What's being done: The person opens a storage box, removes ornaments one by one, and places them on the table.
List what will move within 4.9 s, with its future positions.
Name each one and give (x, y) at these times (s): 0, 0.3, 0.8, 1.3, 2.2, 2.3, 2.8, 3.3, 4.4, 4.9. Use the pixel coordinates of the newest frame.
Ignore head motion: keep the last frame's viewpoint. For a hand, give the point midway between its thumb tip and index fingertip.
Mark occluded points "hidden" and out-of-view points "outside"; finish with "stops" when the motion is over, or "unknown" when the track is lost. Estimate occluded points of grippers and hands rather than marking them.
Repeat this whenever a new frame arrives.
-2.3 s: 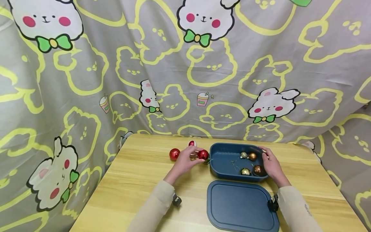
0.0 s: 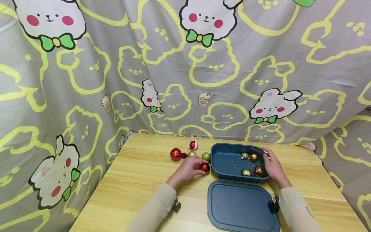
left hand: (207, 169) (207, 169) (207, 169) (207, 163) (240, 163) (242, 164) (248, 167) (252, 171) (253, 174) (254, 171)

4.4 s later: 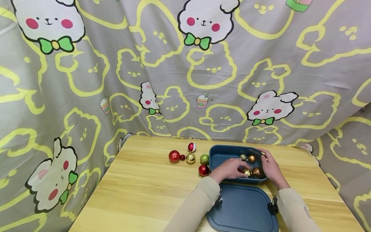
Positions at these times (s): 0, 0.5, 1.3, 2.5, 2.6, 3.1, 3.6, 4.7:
shiny gold ball ornament: (247, 173) (246, 171) (248, 166) (247, 157) (246, 157) (239, 155) (229, 152) (206, 155)
left hand: (252, 175) (252, 172) (252, 167) (248, 158) (248, 158) (240, 156) (230, 153) (208, 156)

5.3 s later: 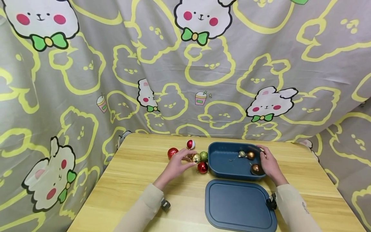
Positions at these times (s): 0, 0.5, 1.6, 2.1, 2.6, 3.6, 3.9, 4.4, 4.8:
shiny gold ball ornament: (196, 159) (193, 161) (193, 165) (192, 167) stops
left hand: (197, 159) (193, 162) (193, 165) (193, 166) (193, 166) (193, 164) (198, 161) (221, 159) (238, 161)

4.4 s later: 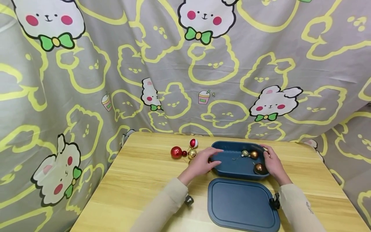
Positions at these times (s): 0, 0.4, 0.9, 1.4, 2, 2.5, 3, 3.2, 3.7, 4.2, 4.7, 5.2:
large copper ball ornament: (260, 169) (260, 169) (260, 169) (258, 168) (258, 170) (256, 167) (254, 155) (251, 153) (244, 150) (238, 148) (229, 147) (223, 147)
left hand: (224, 158) (241, 160) (255, 164) (262, 169) (261, 173) (261, 169) (257, 156) (253, 153) (246, 151) (238, 148) (229, 148) (223, 148)

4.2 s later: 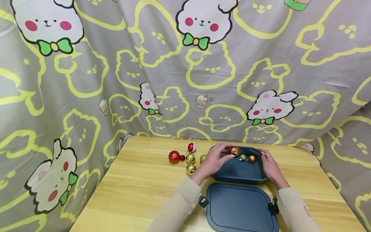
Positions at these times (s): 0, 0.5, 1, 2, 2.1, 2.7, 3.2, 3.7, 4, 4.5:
large copper ball ornament: (235, 151) (227, 151) (221, 151) (206, 152) (203, 152) (186, 159) (182, 163) (181, 167) stops
left hand: (236, 152) (227, 151) (221, 151) (206, 152) (203, 152) (185, 160) (181, 164) (181, 167) stops

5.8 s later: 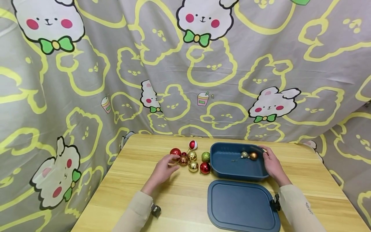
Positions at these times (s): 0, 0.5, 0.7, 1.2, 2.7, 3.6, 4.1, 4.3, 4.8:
small pale gold ornament: (245, 155) (245, 155) (245, 155) (245, 155) (245, 155) (244, 163) (245, 161) (246, 159) (246, 156)
left hand: (179, 163) (191, 155) (203, 153) (230, 155) (250, 161) (248, 165) (249, 163) (249, 161) (249, 157)

